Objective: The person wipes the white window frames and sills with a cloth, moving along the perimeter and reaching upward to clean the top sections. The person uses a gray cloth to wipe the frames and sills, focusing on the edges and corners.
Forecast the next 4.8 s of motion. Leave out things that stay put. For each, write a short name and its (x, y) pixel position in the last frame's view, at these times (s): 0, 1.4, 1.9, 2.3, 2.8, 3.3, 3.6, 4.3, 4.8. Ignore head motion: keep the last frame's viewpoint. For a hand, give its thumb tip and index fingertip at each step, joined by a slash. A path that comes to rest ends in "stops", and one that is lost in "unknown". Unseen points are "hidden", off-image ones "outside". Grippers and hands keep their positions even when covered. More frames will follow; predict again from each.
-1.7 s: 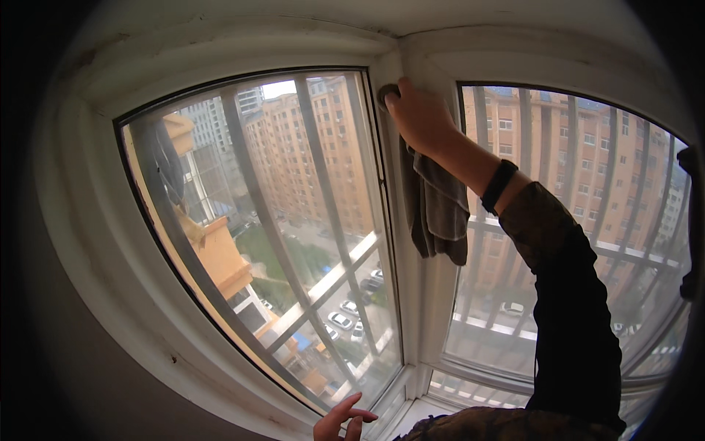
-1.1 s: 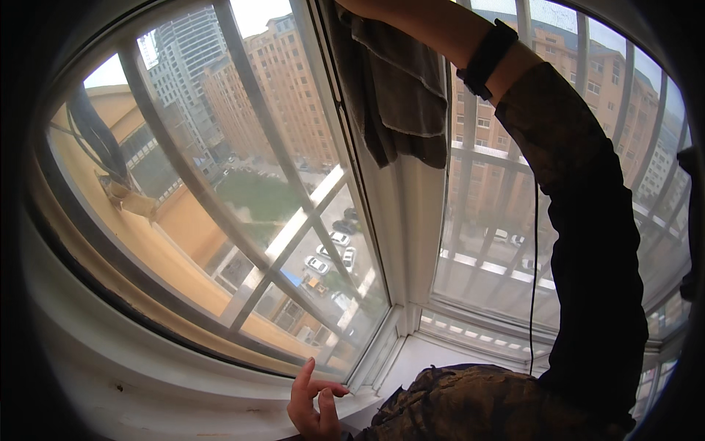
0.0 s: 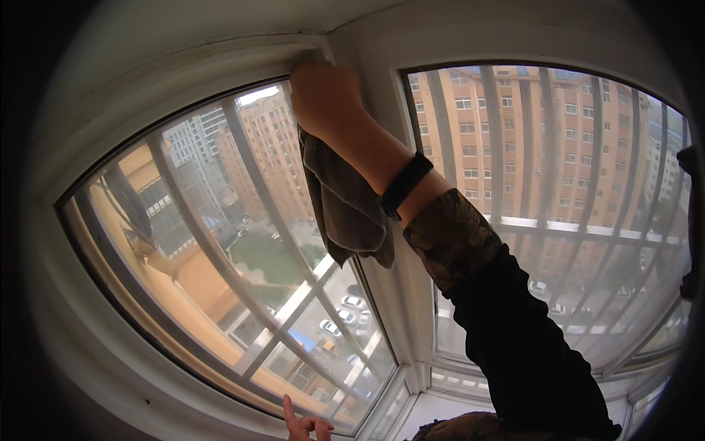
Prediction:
gray cloth: (344, 196) (405, 155) (543, 173) (640, 173) (632, 162) (629, 168) stops
left hand: (320, 421)/(284, 398) (320, 419)/(288, 396) (319, 414)/(302, 394) (492, 215)/(505, 192) (546, 23)/(544, 19) (540, 18)/(532, 17) (540, 18)/(531, 16) (537, 14)/(528, 17) (537, 12)/(527, 13)
right hand: (304, 94)/(308, 89) (351, 75)/(349, 69) (530, 72)/(531, 63) (620, 64)/(625, 45) (617, 64)/(620, 48) (615, 62)/(618, 45) (613, 62)/(616, 44) stops

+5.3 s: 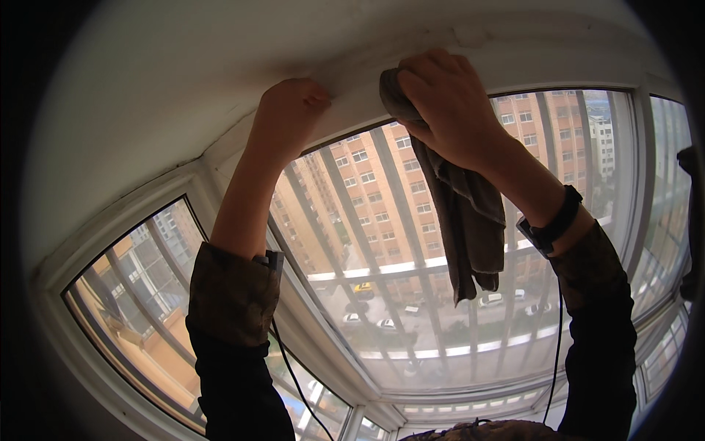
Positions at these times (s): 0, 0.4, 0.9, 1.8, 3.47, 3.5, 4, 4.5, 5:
left hand: (327, 105)/(323, 98) (330, 90)/(326, 93) (329, 88)/(338, 86) (329, 88)/(326, 91) (321, 103)/(332, 94) (323, 103)/(334, 92) (334, 94)/(337, 89) (328, 89)/(325, 89) (324, 89)/(324, 92)

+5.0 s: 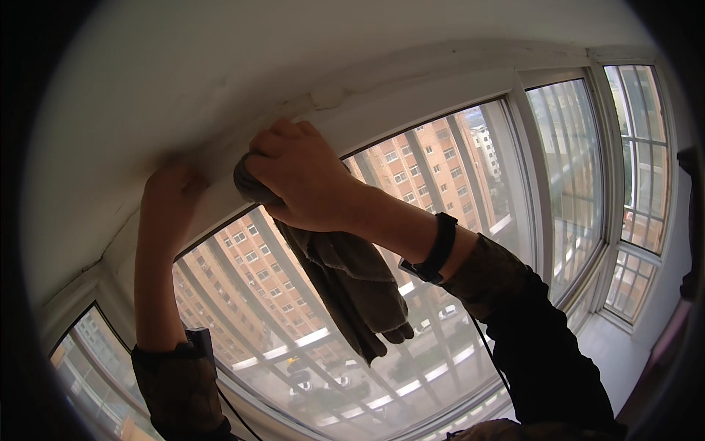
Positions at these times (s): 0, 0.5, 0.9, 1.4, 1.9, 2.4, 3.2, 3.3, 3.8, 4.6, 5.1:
gray cloth: (333, 262) (334, 264) (334, 265) (332, 263) (325, 271) (260, 289) (308, 262) (295, 261) (316, 260) (319, 259) (322, 248)
left hand: (197, 179)/(198, 181) (195, 182)/(195, 183) (200, 180)/(198, 181) (202, 179)/(196, 182) (178, 215)/(181, 208) (170, 244)/(165, 226) (174, 245)/(169, 222) (174, 244)/(167, 221) (200, 201)/(202, 190) (206, 197)/(206, 187) (229, 213)/(215, 207)
right hand: (270, 198)/(257, 172) (272, 193)/(255, 166) (272, 194)/(254, 166) (271, 191)/(255, 165) (267, 182)/(255, 168) (216, 192)/(216, 189) (241, 173)/(231, 165) (225, 183)/(214, 175) (271, 167)/(258, 152) (265, 173)/(260, 159) (285, 156)/(265, 136)

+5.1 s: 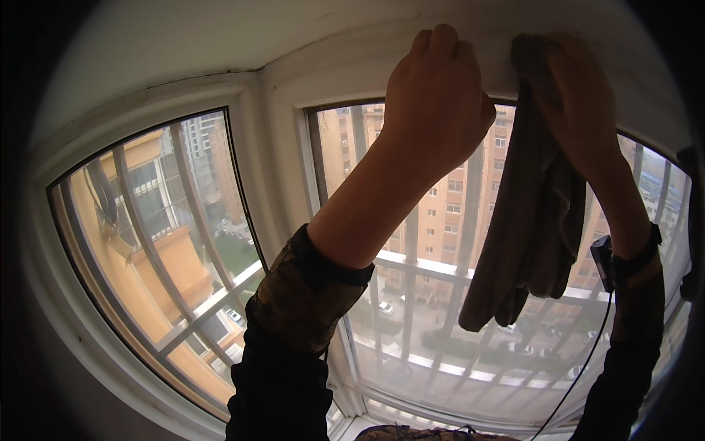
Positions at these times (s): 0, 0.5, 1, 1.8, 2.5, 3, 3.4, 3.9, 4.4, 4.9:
gray cloth: (534, 193) (528, 202) (442, 195) (323, 199) (360, 207) (590, 222) (663, 237) hidden (628, 272) (568, 399)
left hand: (470, 89)/(460, 72) (452, 120)/(444, 56) (296, 326)/(281, 293) (247, 372)/(240, 347) (251, 367)/(254, 353) (264, 364)/(268, 355) (305, 369)/(311, 360) (315, 381)/(321, 372) (480, 39)/(504, 55) outside
right hand: (546, 79)/(544, 45) (540, 80)/(537, 48) (444, 61)/(443, 58) (282, 103)/(285, 93) (332, 127)/(332, 116) (587, 102)/(592, 83) unknown

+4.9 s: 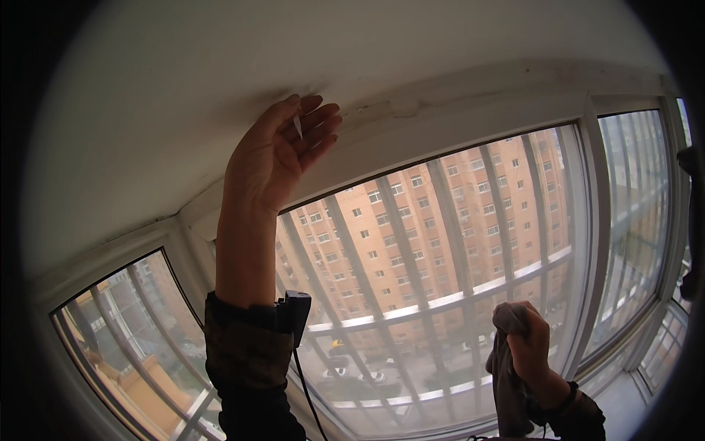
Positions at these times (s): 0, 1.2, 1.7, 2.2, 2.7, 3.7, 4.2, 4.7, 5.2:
gray cloth: (507, 369) (489, 404) (504, 354) (448, 352) (460, 239) (391, 111) (184, 247) (168, 251) (57, 308)
left hand: (294, 98)/(315, 102) (300, 115)/(305, 97) (443, 330)/(450, 284) (466, 367)/(474, 355) (383, 370)/(403, 346) (335, 419)/(349, 414) (305, 432)/(318, 427) outside outside
right hand: (508, 319)/(501, 315) (489, 373)/(485, 362) (513, 309)/(505, 289) (458, 379)/(476, 351) (467, 248)/(474, 222) (389, 123)/(426, 104) (212, 244)/(200, 206) (184, 246)/(192, 222) (62, 301)/(63, 278)

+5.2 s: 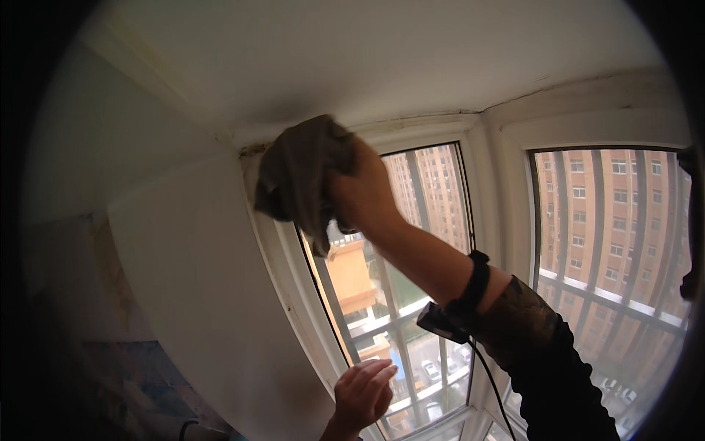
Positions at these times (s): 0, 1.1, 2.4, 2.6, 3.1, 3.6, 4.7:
left hand: (387, 377)/(394, 368) (556, 401)/(565, 399) unknown

